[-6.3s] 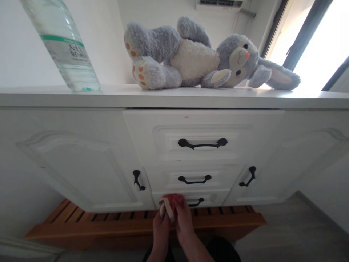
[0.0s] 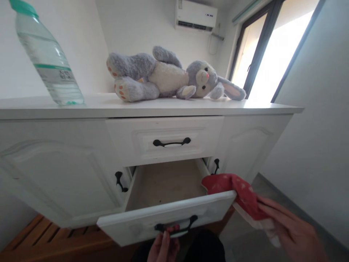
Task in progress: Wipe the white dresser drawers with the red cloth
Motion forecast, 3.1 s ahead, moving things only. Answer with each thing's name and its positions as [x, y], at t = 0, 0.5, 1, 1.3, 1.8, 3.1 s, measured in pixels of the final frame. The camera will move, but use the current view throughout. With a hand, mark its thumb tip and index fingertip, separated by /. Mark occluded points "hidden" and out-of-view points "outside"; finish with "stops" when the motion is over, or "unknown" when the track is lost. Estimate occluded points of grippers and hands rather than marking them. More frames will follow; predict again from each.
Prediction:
red cloth: [243, 198] [204, 207] [206, 173] [207, 161] [193, 183] [197, 180]
right hand: [269, 218]/[255, 206] [208, 211]/[204, 194] unknown

